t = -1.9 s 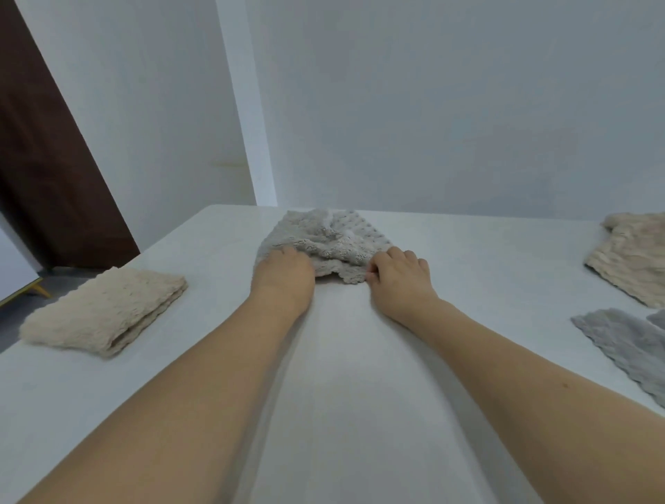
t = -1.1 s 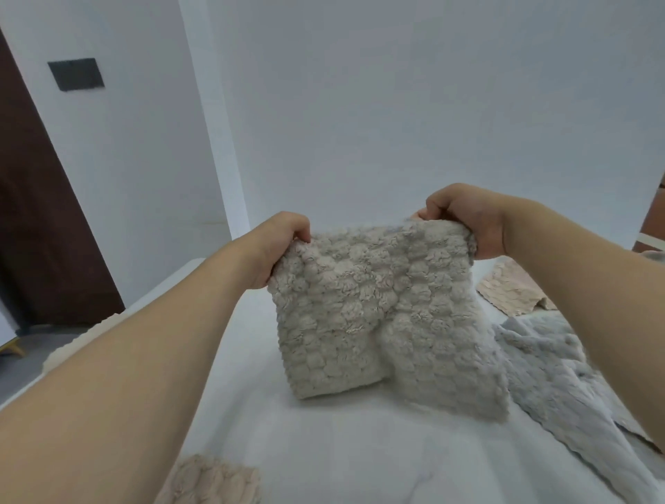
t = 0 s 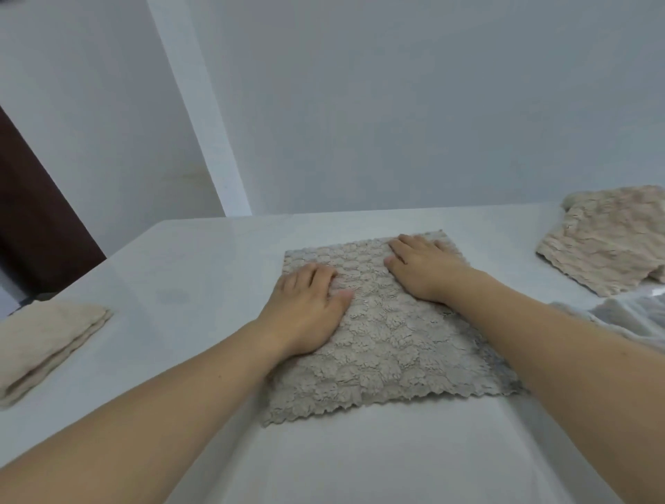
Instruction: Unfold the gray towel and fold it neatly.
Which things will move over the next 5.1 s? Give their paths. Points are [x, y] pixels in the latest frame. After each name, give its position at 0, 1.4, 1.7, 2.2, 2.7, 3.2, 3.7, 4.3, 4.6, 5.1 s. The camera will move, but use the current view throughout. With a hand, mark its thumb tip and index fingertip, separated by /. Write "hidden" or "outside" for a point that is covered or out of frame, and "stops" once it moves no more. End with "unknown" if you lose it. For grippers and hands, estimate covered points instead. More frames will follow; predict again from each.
left hand: [346, 290]/[334, 270] [315, 260]/[302, 244] [361, 273]/[349, 250] [304, 282]/[293, 259] [369, 305]/[351, 275] [301, 321]/[292, 290] [349, 261]/[341, 242] [309, 263]/[301, 245] [354, 282]/[342, 254] [289, 305]/[287, 278]
right hand: [389, 254]/[391, 237] [427, 248]/[428, 230] [392, 262]/[394, 239] [437, 268]/[438, 245] [398, 298]/[400, 267] [459, 307]/[460, 277] [393, 255]/[390, 236] [434, 253]/[434, 234] [388, 273]/[391, 247] [448, 283]/[450, 258]

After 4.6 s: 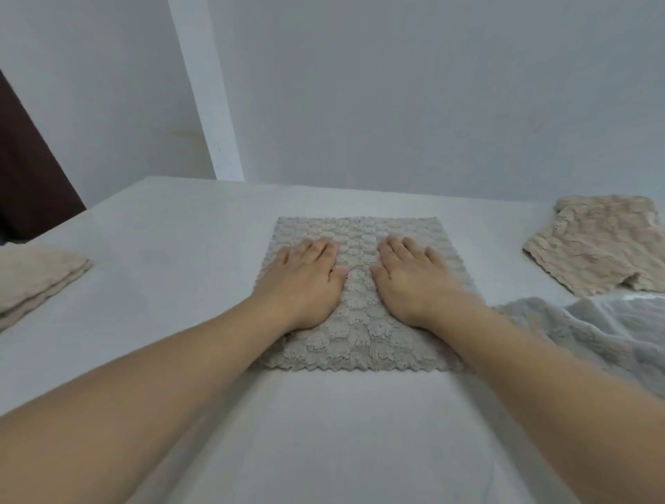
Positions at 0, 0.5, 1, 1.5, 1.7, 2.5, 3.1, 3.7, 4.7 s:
gray textured towel: [361, 281] [362, 282] [364, 282] [361, 281] [362, 283] [361, 284] [362, 286] [366, 300] [374, 314]
left hand: [344, 258]/[334, 230] [276, 274]/[276, 248] [347, 296]/[338, 262] [268, 299]/[263, 264] [261, 269]/[253, 239] [297, 235]/[290, 216] [273, 264]/[262, 237] [321, 394]/[323, 367] [310, 265]/[303, 275]
right hand: [378, 253]/[384, 229] [436, 269]/[440, 245] [390, 292]/[393, 259] [437, 296]/[443, 266] [433, 274]/[438, 245] [424, 237]/[429, 219] [440, 271]/[458, 246] [442, 378]/[431, 342] [443, 263]/[448, 273]

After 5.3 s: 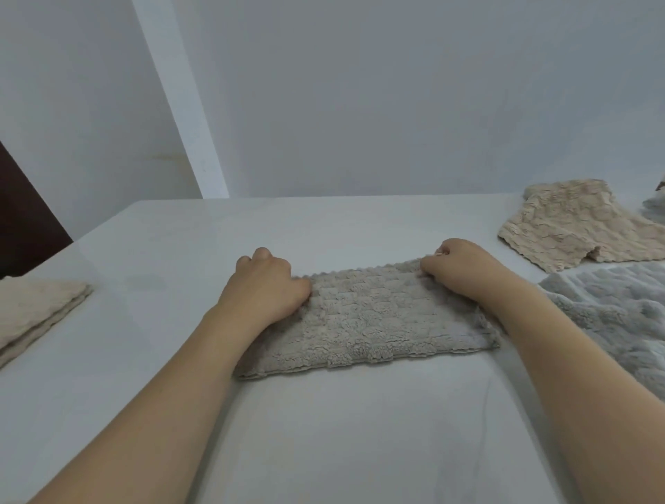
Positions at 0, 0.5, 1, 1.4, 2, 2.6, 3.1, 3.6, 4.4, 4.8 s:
gray textured towel: [369, 317] [370, 317] [370, 317] [371, 311] [360, 304] [365, 301] [367, 301] [356, 308] [356, 305] [370, 301]
left hand: [296, 278]/[282, 292] [289, 286]/[271, 306] [286, 293]/[295, 284] [308, 270]/[287, 285] [278, 279]/[253, 289] [363, 295]/[347, 264] [360, 294]/[344, 263] [301, 303]/[291, 273] [317, 304]/[305, 273] [360, 293]/[342, 261]
right hand: [426, 264]/[437, 269] [427, 247]/[435, 260] [436, 239]/[431, 245] [439, 232]/[433, 233] [435, 213]/[430, 213] [378, 266]/[382, 244] [380, 265]/[383, 245] [398, 261]/[402, 240] [386, 265]/[386, 244] [377, 266]/[376, 246]

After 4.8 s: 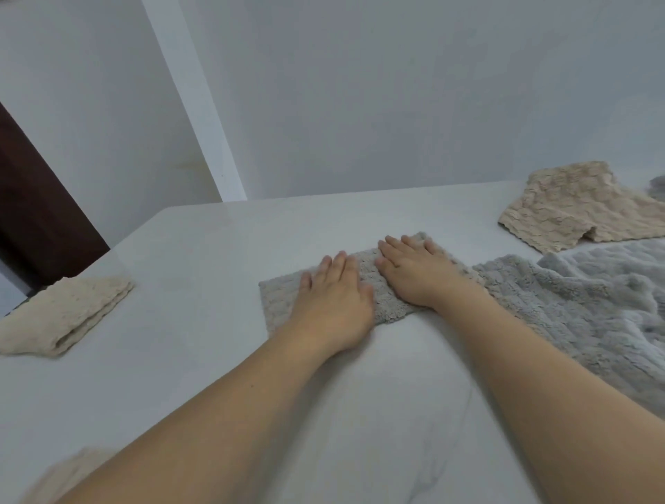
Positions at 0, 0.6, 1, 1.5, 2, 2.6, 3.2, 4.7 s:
gray textured towel: [374, 287] [353, 292] [354, 296] [365, 316] [369, 294] [368, 287] [369, 288] [357, 290]
left hand: [363, 279]/[347, 251] [323, 340]/[312, 326] [390, 383]/[393, 368] [325, 359]/[333, 361] [358, 255]/[355, 265] [335, 248]/[328, 266] [347, 285]/[347, 291] [333, 293]/[308, 304]
right hand: [379, 255]/[380, 237] [381, 261]/[395, 243] [381, 263]/[365, 250] [378, 261]/[363, 257] [405, 207]/[389, 248] [389, 248]/[394, 254] [385, 249]/[395, 255] [380, 253]/[395, 262]

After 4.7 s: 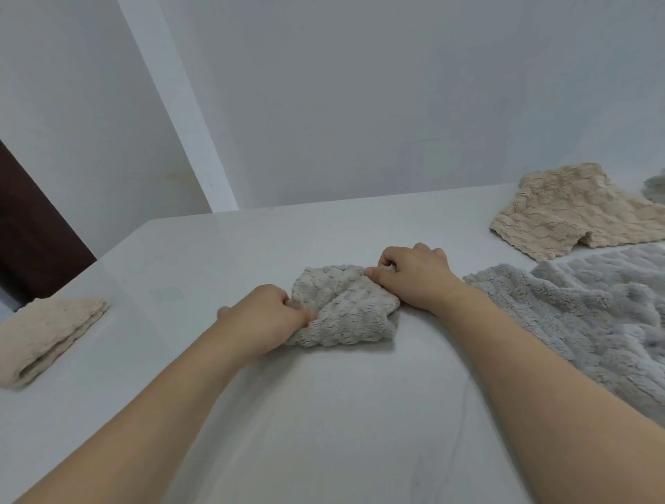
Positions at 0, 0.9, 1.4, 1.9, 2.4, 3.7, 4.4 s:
gray textured towel: [343, 306] [342, 300] [345, 303] [366, 314] [357, 309] [351, 281] [288, 225]
left hand: [317, 309]/[291, 322] [383, 341]/[356, 310] [389, 334]/[367, 338] [346, 267]/[338, 266] [365, 296]/[334, 266] [309, 254]/[304, 252] [249, 207]/[259, 204]
right hand: [366, 265]/[383, 273] [366, 267]/[391, 274] [365, 262]/[384, 271] [368, 258]/[385, 272] [377, 245]/[400, 274] [378, 241]/[392, 229] [314, 205]/[314, 192]

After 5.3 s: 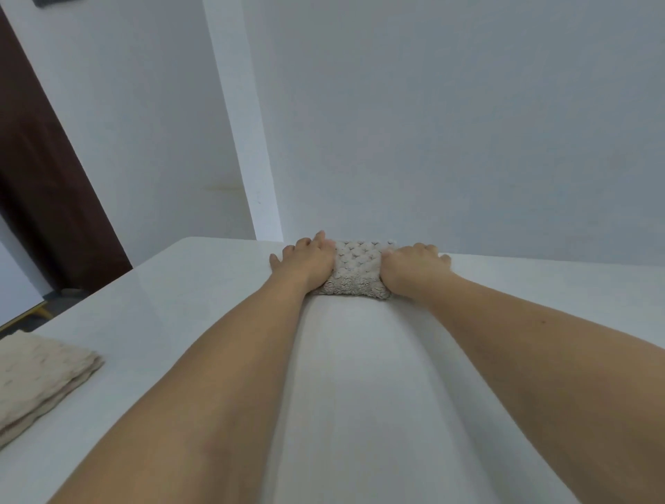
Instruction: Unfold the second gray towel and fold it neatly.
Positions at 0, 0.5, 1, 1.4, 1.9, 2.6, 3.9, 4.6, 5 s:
gray textured towel: outside outside outside outside [559, 302] outside outside outside outside
left hand: [322, 241]/[318, 233] [456, 307]/[438, 285] outside [652, 468]/outside [392, 200]/[420, 165] unknown
right hand: [395, 263]/[395, 259] [594, 322]/[558, 300] outside outside outside unknown

